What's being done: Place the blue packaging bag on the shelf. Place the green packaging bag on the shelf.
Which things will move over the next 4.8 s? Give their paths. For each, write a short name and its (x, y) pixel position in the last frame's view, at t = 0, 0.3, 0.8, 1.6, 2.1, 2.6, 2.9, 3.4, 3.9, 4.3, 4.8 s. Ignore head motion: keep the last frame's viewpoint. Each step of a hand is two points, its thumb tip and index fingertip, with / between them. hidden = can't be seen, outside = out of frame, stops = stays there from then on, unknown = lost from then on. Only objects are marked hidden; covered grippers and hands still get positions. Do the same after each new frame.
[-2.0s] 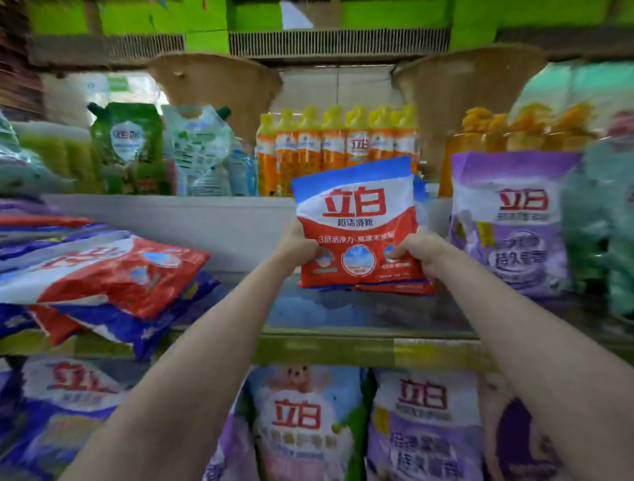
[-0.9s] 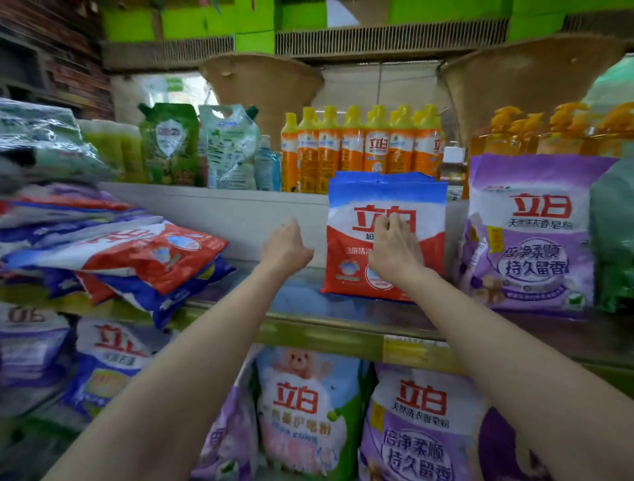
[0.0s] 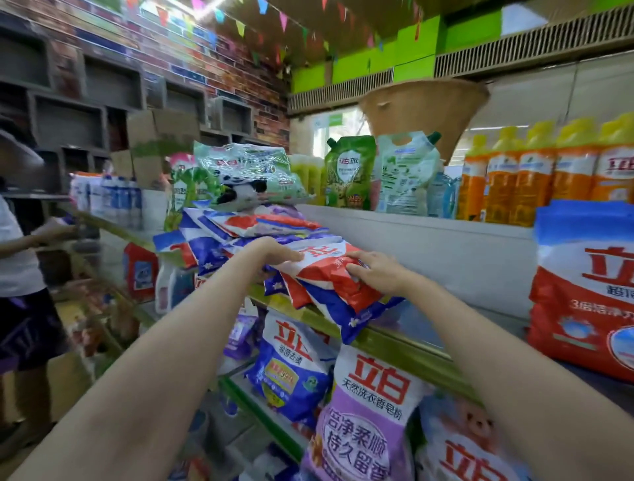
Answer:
red, white and blue detergent bag: (325, 266) (326, 261) (344, 266) (455, 228) (482, 219) (488, 213) (565, 241) outside (609, 308) stops
blue and white detergent bag: (345, 312) (345, 312) (345, 312) (345, 312) (345, 312) (345, 312) (345, 312) (345, 312) (345, 312) (345, 312) (334, 279)
left hand: (302, 251)/(273, 250) (298, 237)/(279, 237) (336, 241)/(314, 252) (391, 189)/(404, 195) (413, 194)/(415, 220) (413, 187)/(425, 198) (480, 208)/(485, 213) (594, 332)/(587, 287) (505, 286)/(476, 278) (328, 254)/(319, 249) (292, 253)/(284, 256)
right hand: (347, 266)/(346, 253) (348, 263)/(347, 253) (354, 265)/(356, 254) (516, 205)/(515, 205) (556, 190)/(561, 198) (531, 275)/(534, 239) (605, 274)/(606, 257) outside (570, 303)/(559, 276) (360, 274)/(365, 252) (322, 271)/(330, 258)

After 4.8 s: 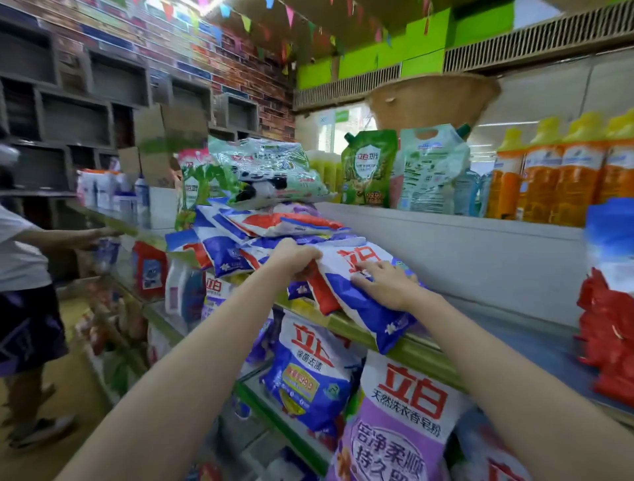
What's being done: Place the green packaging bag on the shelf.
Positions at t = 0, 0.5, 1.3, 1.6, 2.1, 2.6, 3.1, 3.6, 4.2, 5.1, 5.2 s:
blue and white detergent bag: (362, 283) (385, 257) (422, 190) (426, 188) (484, 239) (480, 249) (474, 248) stops
green panda detergent bag: (266, 173) (266, 173) (266, 173) (266, 173) (266, 173) (266, 173) (266, 173) (266, 172) (290, 152) outside outside
left hand: (318, 255)/(310, 258) (353, 208)/(366, 201) (382, 193)/(381, 192) (388, 188)/(380, 189) (445, 274)/(455, 255) (433, 274)/(423, 262) (349, 214)/(347, 209) (257, 172)/(219, 172) (276, 167)/(256, 166) (631, 246)/(586, 253) outside
right hand: (350, 274)/(357, 260) (387, 240)/(410, 244) (479, 146)/(469, 159) (451, 167)/(461, 160) (487, 256)/(524, 230) (499, 277)/(535, 263) (403, 237)/(411, 224) (303, 186)/(319, 182) (318, 169)/(340, 186) outside outside

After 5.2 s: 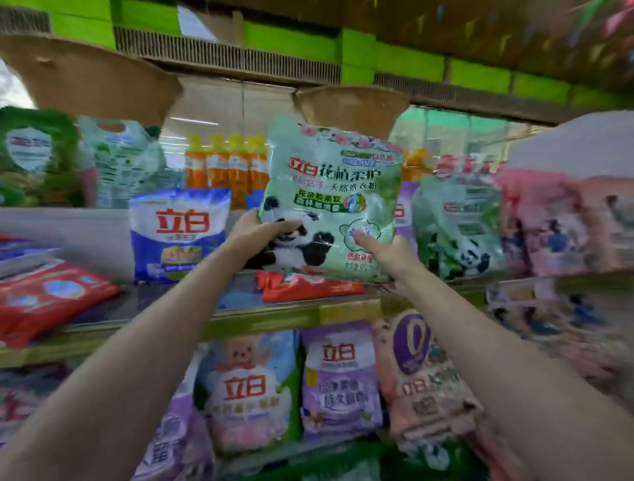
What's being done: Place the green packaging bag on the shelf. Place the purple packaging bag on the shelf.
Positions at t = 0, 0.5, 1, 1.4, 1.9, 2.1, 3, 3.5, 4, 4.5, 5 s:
green panda detergent bag: (330, 200) (439, 213) (489, 220) (483, 218) (482, 222) (488, 223) hidden hidden hidden hidden hidden
left hand: (301, 222)/(286, 234) (422, 236)/(401, 226) (500, 258)/(460, 243) (483, 260)/(454, 241) (491, 265)/(435, 251) (463, 268)/(439, 257) (189, 305)/(135, 283) outside outside outside outside
right hand: (355, 228)/(375, 228) (469, 230)/(497, 229) (518, 243)/(522, 235) (511, 247)/(507, 237) (508, 254)/(528, 250) (508, 247)/(513, 239) (250, 286)/(254, 248) (53, 277)/(70, 245) outside outside outside

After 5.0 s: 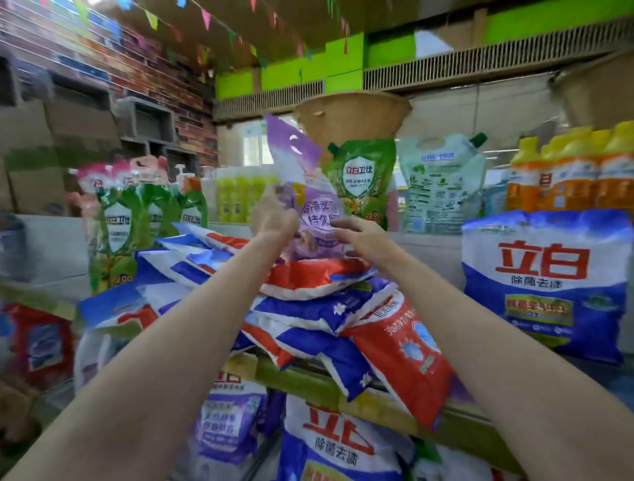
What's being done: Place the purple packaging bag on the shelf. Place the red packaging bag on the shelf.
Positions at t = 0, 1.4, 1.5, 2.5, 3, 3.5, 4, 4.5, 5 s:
purple and white detergent bag: (309, 193) outside outside hidden outside hidden outside stops
left hand: (287, 206)/(286, 195) outside outside outside outside outside outside/(630, 352) (311, 297)/(277, 297) (311, 250)/(287, 266)
right hand: (334, 233)/(329, 228) outside outside unknown

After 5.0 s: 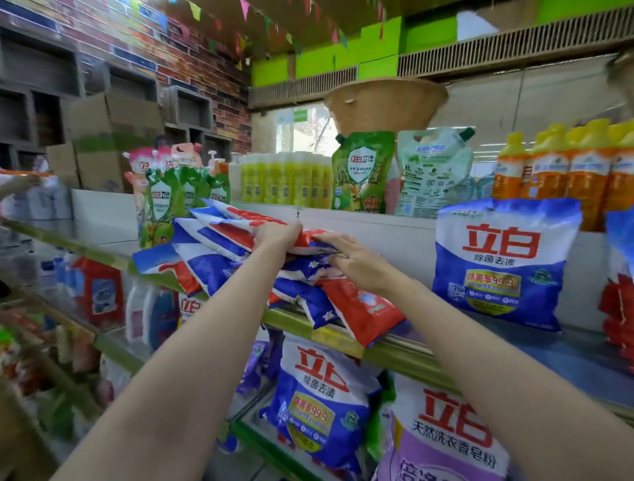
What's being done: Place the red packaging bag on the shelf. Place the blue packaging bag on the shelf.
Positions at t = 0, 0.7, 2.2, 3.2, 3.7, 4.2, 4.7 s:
red, white and blue detergent bag: (302, 239) (431, 205) outside outside stops
blue and white detergent bag: (309, 268) (309, 268) (309, 268) (309, 268) (307, 265) (318, 261) (351, 224)
left hand: (300, 221)/(284, 234) (386, 229)/(375, 196) outside (358, 256)/(339, 255) (281, 244)/(264, 241) (304, 242)/(305, 243) (321, 223)/(315, 268)
right hand: (330, 256)/(312, 236) (464, 246)/(463, 234) outside (401, 280)/(406, 251) (339, 249)/(354, 250) (348, 235)/(343, 226) (370, 164)/(363, 166)

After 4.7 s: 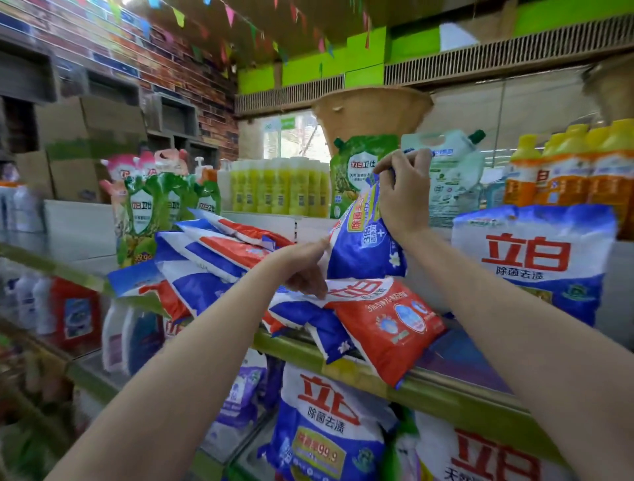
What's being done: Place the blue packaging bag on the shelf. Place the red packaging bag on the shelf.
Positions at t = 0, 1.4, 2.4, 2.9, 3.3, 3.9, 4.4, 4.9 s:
blue and white detergent bag: (362, 236) (524, 272) (520, 279) stops
red, white and blue detergent bag: (243, 231) (243, 231) (243, 231) (243, 231) (254, 239) (267, 238) (349, 205) (506, 204)
left hand: (328, 235)/(324, 288) (502, 246)/(486, 247) (414, 249)/(409, 249) (265, 242)/(262, 248) (236, 237)/(232, 245) (268, 232)/(260, 227) (304, 230)/(297, 189) (461, 255)/(459, 237)
right hand: (387, 168)/(377, 171) (611, 262)/(600, 273) (483, 264)/(483, 254) (327, 251)/(330, 244) (290, 250)/(292, 244) (309, 242)/(310, 242) (374, 224)/(375, 218) (558, 232)/(566, 216)

